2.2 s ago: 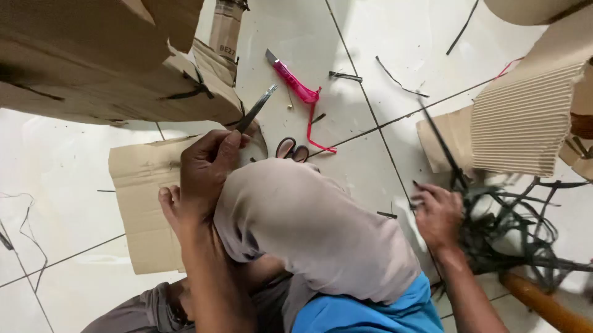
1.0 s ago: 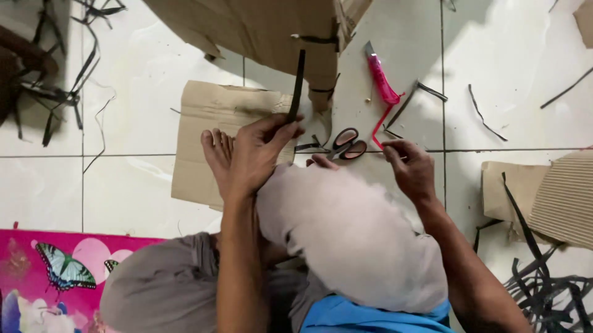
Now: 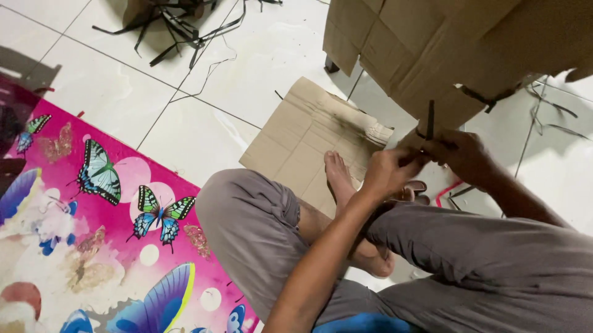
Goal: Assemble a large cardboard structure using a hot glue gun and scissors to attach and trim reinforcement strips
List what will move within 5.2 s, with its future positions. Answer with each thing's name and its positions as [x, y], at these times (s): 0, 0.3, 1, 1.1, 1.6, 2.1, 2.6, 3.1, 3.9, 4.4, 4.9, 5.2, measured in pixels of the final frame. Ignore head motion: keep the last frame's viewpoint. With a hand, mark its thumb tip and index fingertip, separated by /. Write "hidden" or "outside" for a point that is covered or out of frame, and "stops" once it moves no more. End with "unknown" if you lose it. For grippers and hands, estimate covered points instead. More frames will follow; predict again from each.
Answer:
cardboard-wrapped chair: [445, 51] [445, 51] [466, 13] outside outside stops
short black plastic strip: [430, 125] [451, 142] [550, 189] [542, 198] [496, 175] [494, 177] [478, 188] [495, 175] [510, 183] [488, 158] stops
long black plastic strip: hidden hidden outside outside outside outside outside outside outside [532, 166] [515, 192] [578, 196]
left hand: [421, 160]/[412, 169] [443, 108]/[423, 84] [525, 100]/[459, 56] [514, 87]/[459, 58] [507, 189]/[497, 174] [489, 192]/[490, 201] [472, 199]/[470, 202] [490, 202]/[489, 203] [510, 201]/[507, 203] [483, 182]/[482, 181] [505, 191]/[480, 173] [525, 211]/[522, 218]
right hand: [426, 145]/[434, 157] [439, 153]/[435, 159] [552, 184]/[547, 182] [545, 190]/[540, 190] [495, 176]/[494, 175] [498, 175]/[499, 178] [495, 182]/[488, 185] [517, 176]/[505, 182] outside [491, 185]/[485, 189] [457, 220]/[463, 223] [573, 193]/[557, 181]

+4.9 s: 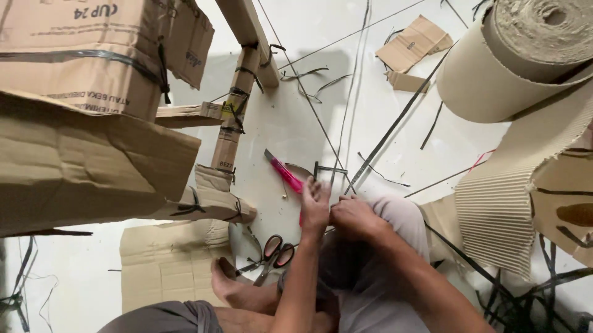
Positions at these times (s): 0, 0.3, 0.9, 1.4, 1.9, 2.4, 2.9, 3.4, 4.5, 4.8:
long black plastic strip: [334, 180] [349, 172] [325, 179] [363, 134] [337, 159] [305, 161] [310, 191] [300, 196] [300, 205] [296, 220]
left hand: [330, 183]/[310, 177] [345, 199]/[350, 202] [329, 178]/[339, 175] [334, 207]/[335, 194] [341, 202]/[344, 209] [297, 177]/[310, 174] [275, 171]/[291, 177] [280, 201]/[312, 193] [253, 213]/[272, 218] [297, 222]/[309, 227]
right hand: [333, 225]/[338, 222] [353, 161]/[343, 154] [333, 236]/[335, 236] [370, 139]/[357, 129] [357, 150]/[342, 137] [333, 197]/[322, 181] [326, 213]/[317, 210] [307, 219]/[307, 222] [313, 207]/[314, 203] [281, 231]/[279, 229]

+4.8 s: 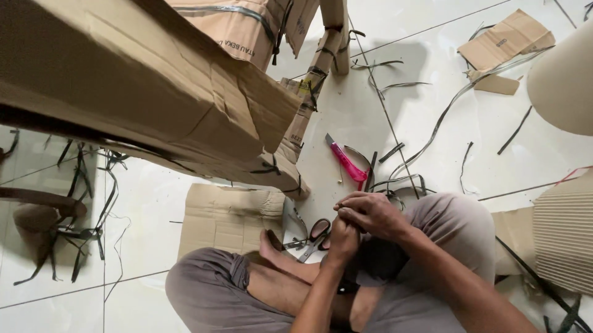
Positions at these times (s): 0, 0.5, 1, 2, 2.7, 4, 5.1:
cardboard-wrapped chair: [158, 88] [158, 88] [155, 89] [194, 120] [193, 124] [207, 124] [222, 88]
long black plastic strip: [357, 203] [361, 212] [365, 198] [330, 192] [345, 197] [332, 193] [353, 185]
left hand: [352, 208]/[363, 215] [314, 202]/[289, 198] [312, 175]/[283, 157] [305, 187]/[288, 180] [263, 185]/[269, 169] [195, 174]/[172, 145] [232, 163]/[209, 148]
right hand: [339, 212]/[336, 210] [354, 185]/[354, 176] [275, 189]/[280, 143] [281, 180]/[286, 167] [270, 184]/[292, 162] [267, 184]/[302, 169] [326, 140]/[349, 117]

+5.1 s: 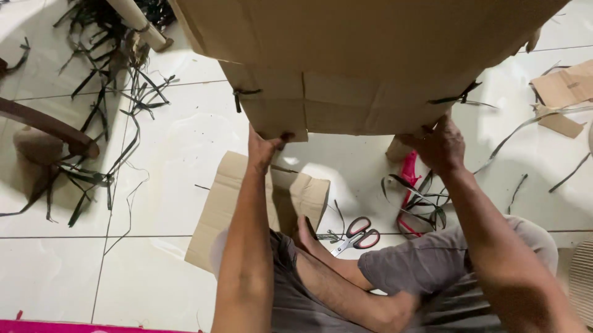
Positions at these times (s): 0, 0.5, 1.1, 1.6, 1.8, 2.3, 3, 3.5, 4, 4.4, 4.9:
cardboard-wrapped chair: [357, 56] [362, 61] [357, 62] [339, 38] [312, 26] [276, 28] [301, 64] stops
long black plastic strip: [417, 190] [420, 190] [416, 189] [425, 197] [421, 203] [398, 195] [376, 183] [379, 194] [391, 210] [379, 193] [366, 174]
left hand: [293, 139]/[268, 117] [299, 142]/[280, 121] [302, 138]/[276, 121] [362, 189]/[355, 163] [367, 189]/[358, 173] [361, 183]/[344, 176] [368, 195]/[365, 195] [338, 190]/[341, 196] [381, 204]/[378, 207] [350, 195]/[338, 194] [330, 180]/[333, 184]
right hand: [402, 139]/[431, 121] [412, 143]/[429, 123] [398, 146]/[416, 139] [380, 168]/[394, 163] [370, 188]/[369, 165] [381, 183]/[378, 173] [377, 186]/[375, 185] [415, 200]/[405, 195] [398, 209]/[392, 196] [387, 193]/[386, 193] [376, 177]/[373, 172]

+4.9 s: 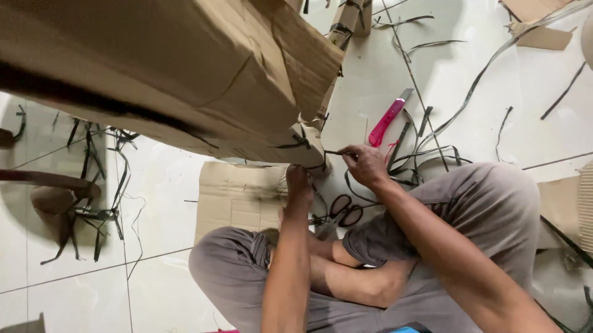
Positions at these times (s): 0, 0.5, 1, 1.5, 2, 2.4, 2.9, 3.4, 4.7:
long black plastic strip: [338, 154] [330, 158] [326, 160] [327, 160] [328, 165] [329, 170] [330, 174] [330, 176] [335, 176]
left hand: [308, 168]/[313, 170] [310, 176]/[307, 175] [299, 169]/[298, 167] [301, 180]/[303, 172] [317, 184]/[315, 180] [325, 187]/[326, 180] [327, 185]/[329, 184] [330, 184]/[333, 185] [334, 178]/[337, 178]
right hand: [343, 156]/[340, 152] [332, 160]/[329, 158] [330, 162]/[326, 158] [331, 163]/[325, 157] [334, 164]/[328, 159] [333, 168]/[331, 167] [332, 173]/[331, 168] [332, 176]/[330, 172] [335, 177]/[333, 175]

